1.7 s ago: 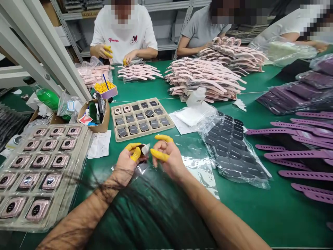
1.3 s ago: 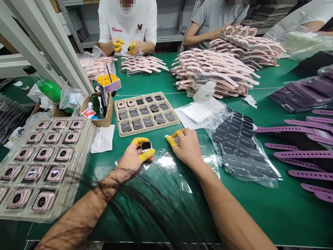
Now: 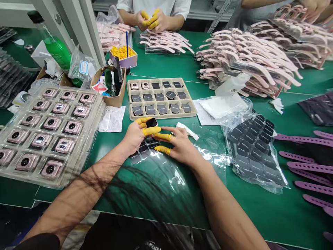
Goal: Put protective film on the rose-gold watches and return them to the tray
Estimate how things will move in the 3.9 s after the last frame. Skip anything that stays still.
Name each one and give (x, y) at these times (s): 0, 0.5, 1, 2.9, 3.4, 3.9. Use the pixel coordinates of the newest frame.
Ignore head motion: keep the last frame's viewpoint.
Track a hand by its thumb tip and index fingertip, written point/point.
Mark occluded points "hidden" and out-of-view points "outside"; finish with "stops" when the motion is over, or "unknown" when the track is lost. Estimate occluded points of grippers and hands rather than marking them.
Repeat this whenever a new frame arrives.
rose-gold watch: (151, 124) (153, 127) (163, 140) (156, 80) (156, 85) (156, 85)
rose-gold watch: (145, 85) (145, 85) (145, 85) hidden hidden (161, 120)
clear backing sheet with black films: (174, 153) (171, 153) (174, 152) (179, 158) (176, 160) (177, 156)
black protective film: hidden (151, 149) (165, 139) (156, 80) (156, 85) (156, 85)
left hand: (162, 131)/(154, 121) (162, 134)/(156, 125) (166, 150)/(165, 134) (159, 86)/(154, 79) unknown
right hand: (157, 148)/(154, 138) (161, 149)/(160, 149) (167, 138)/(170, 136) (149, 145)/(147, 139) (149, 145)/(146, 139) (178, 129)/(181, 121)

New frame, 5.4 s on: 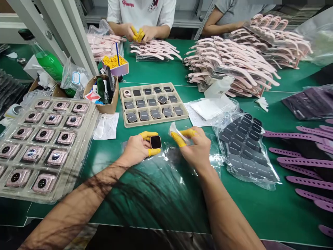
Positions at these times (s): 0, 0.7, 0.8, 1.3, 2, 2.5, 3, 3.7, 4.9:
rose-gold watch: (156, 142) (154, 141) (154, 140) (154, 140) (146, 131) (147, 131) (147, 134) (157, 143) (156, 141)
black protective film: hidden hidden hidden hidden hidden hidden (166, 167) (169, 143) (165, 148)
left hand: (161, 154)/(158, 136) (160, 152)/(157, 135) (160, 152)/(157, 134) (160, 152)/(157, 134) (156, 139)/(146, 123) (156, 142)/(146, 124) (155, 145)/(148, 131) (162, 154)/(157, 137) (161, 151)/(157, 136)
right hand: (169, 135)/(172, 138) (158, 148)/(152, 140) (163, 142)/(157, 134) (158, 147)/(153, 138) (142, 154)/(140, 147) (147, 149)/(145, 151) (168, 160)/(168, 162) (171, 138)/(173, 137) (169, 147)/(172, 146)

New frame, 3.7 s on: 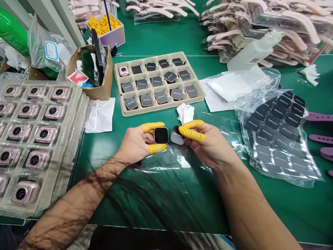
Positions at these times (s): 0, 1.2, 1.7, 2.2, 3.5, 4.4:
rose-gold watch: (161, 135) (160, 134) (156, 140) (159, 136) (156, 134) (158, 130)
white cleaning wipe: (185, 113) (185, 115) (155, 134) (156, 131) (151, 129) (173, 119)
black protective film: (177, 136) (173, 144) (180, 160) (179, 159) hidden hidden
left hand: (168, 150)/(162, 127) (167, 146)/(162, 127) (167, 148)/(164, 129) (166, 145)/(161, 126) stops
right hand: (182, 131)/(184, 128) (179, 143)/(183, 141) (184, 151)/(185, 147) (179, 159)/(182, 157) (172, 166)/(174, 161) unknown

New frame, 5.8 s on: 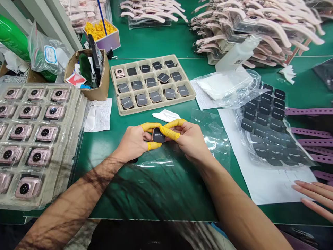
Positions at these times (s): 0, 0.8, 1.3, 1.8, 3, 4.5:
rose-gold watch: (158, 135) (142, 103) (130, 69) stops
rose-gold watch: (120, 72) (120, 72) (120, 72) hidden (152, 138) (151, 135)
white cleaning wipe: (166, 116) (166, 116) (166, 116) (166, 116) (166, 116) (155, 135)
black protective film: (159, 135) (142, 103) (130, 69) stops
left hand: (160, 146)/(160, 128) (154, 111)/(142, 94) (126, 69)/(121, 59) (127, 72)/(123, 67) (167, 152)/(158, 131) (158, 149)/(157, 130)
right hand: (160, 133)/(164, 129) (145, 149)/(142, 145) (157, 135)/(165, 142) (159, 138)/(164, 145) (168, 142)/(161, 143) (156, 138)/(150, 135)

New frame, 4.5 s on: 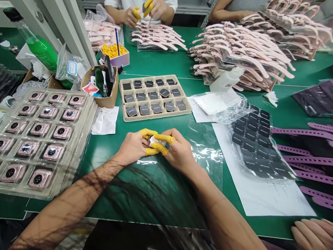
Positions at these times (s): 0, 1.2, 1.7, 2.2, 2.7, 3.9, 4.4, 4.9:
rose-gold watch: (152, 142) (145, 129) (146, 130) (152, 138) (155, 143) (126, 84) hidden hidden
white cleaning wipe: (157, 142) (178, 128) stops
black protective film: hidden hidden hidden (171, 148) (156, 144) (126, 83) hidden hidden
left hand: (159, 154)/(158, 137) (156, 140)/(146, 123) (157, 141)/(146, 125) (159, 149)/(155, 132) (159, 153)/(161, 137) (145, 90)/(137, 81) (134, 92)/(126, 85) (138, 92)/(127, 86)
right hand: (157, 144)/(153, 140) (154, 142)/(155, 140) (162, 143)/(155, 144) (171, 141)/(173, 139) (157, 140)/(161, 138) (148, 146)/(143, 143) (147, 147)/(146, 143) (147, 147)/(143, 143)

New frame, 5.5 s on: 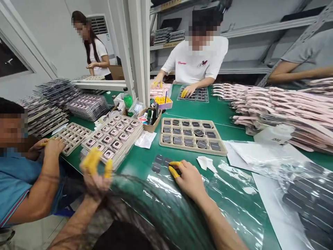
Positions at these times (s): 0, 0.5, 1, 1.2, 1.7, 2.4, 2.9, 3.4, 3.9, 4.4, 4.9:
rose-gold watch: hidden hidden (106, 151) (149, 156) (168, 136) (166, 130) (171, 144) (177, 165) (174, 158) (174, 163) (179, 165)
white cleaning wipe: (207, 164) (207, 164) (207, 164) (207, 164) (207, 164) (207, 164) (207, 164) (207, 164) (206, 161) (175, 162) (178, 167)
clear plastic tray of watches: (113, 134) (117, 132) (122, 129) (181, 145) (189, 130) stops
right hand: (172, 168)/(170, 166) (170, 167)/(168, 164) (189, 154)/(185, 148) (239, 168)/(249, 162) (221, 141)/(223, 136) (220, 147)/(224, 146) (224, 133)/(230, 124) (187, 169)/(182, 168) (199, 163)/(203, 160) (181, 163)/(177, 161) (180, 163)/(182, 164)

